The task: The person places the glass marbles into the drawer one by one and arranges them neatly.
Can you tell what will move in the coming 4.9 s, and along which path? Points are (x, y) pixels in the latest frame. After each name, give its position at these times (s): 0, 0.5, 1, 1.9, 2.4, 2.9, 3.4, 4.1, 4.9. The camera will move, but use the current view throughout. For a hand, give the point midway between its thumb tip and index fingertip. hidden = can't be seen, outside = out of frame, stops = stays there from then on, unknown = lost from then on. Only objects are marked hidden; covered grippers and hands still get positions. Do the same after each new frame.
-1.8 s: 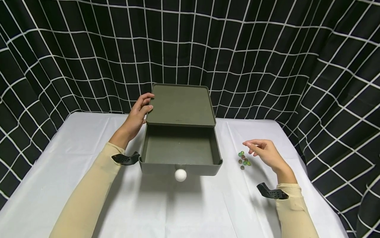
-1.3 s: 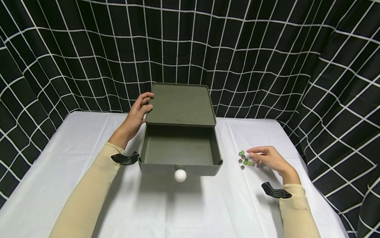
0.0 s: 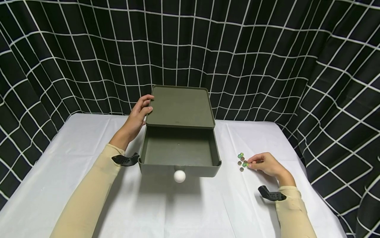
yellow-green glass marble: (248, 165) (249, 164) (252, 160) (243, 151) (238, 147) (233, 146) (230, 144) (219, 145) (212, 146)
right hand: (251, 160) (253, 159) (254, 155) (246, 148) (242, 145) (239, 145) (236, 143) (226, 144) (219, 144)

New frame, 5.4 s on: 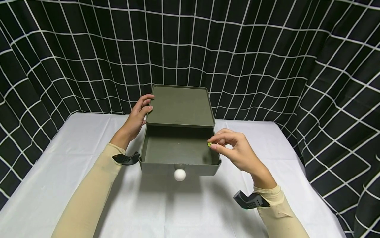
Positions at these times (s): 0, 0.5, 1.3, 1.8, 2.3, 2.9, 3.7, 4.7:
yellow-green glass marble: (210, 144) (206, 161) hidden hidden hidden hidden hidden hidden
right hand: (217, 142) (221, 138) (233, 139) (239, 141) (243, 143) (246, 146) stops

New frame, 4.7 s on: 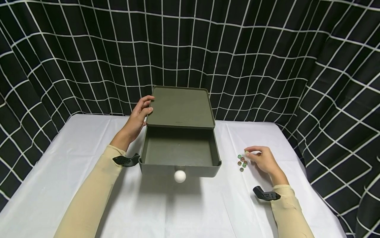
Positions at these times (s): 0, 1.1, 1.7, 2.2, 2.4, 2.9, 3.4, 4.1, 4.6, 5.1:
pale green glass marble: (246, 152) (236, 141) (231, 140) (227, 139) (226, 139) (219, 141) (212, 145) (205, 158) hidden hidden
right hand: (249, 149) (241, 140) (235, 140) (232, 139) (231, 139) (225, 141) (218, 144) (215, 146) (222, 142) (234, 138)

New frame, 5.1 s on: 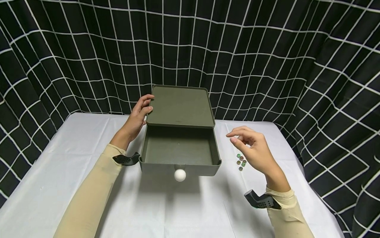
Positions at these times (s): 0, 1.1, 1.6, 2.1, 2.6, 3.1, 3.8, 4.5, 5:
right hand: (234, 137) (241, 136) (243, 139) (244, 144) (243, 148) (242, 150) (241, 151) (242, 151) (243, 148)

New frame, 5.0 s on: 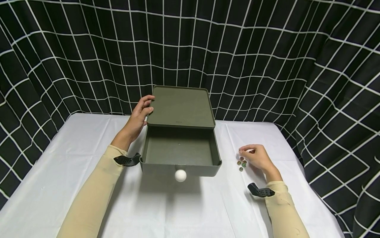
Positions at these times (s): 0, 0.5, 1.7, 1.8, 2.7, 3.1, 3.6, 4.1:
dark green glass marble: (240, 152) (239, 147) (231, 140) (230, 140) (222, 138) (215, 143) (209, 145) (204, 158)
right hand: (243, 148) (243, 144) (235, 139) (234, 139) (229, 139) (222, 142) (216, 144) (215, 144)

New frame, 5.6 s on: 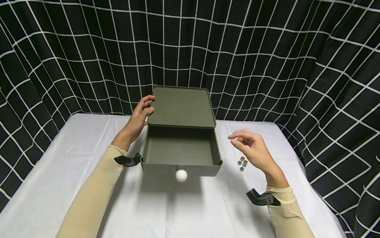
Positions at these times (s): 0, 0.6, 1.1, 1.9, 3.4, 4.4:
right hand: (235, 138) (240, 139) (243, 142) (244, 148) (245, 154) (245, 148)

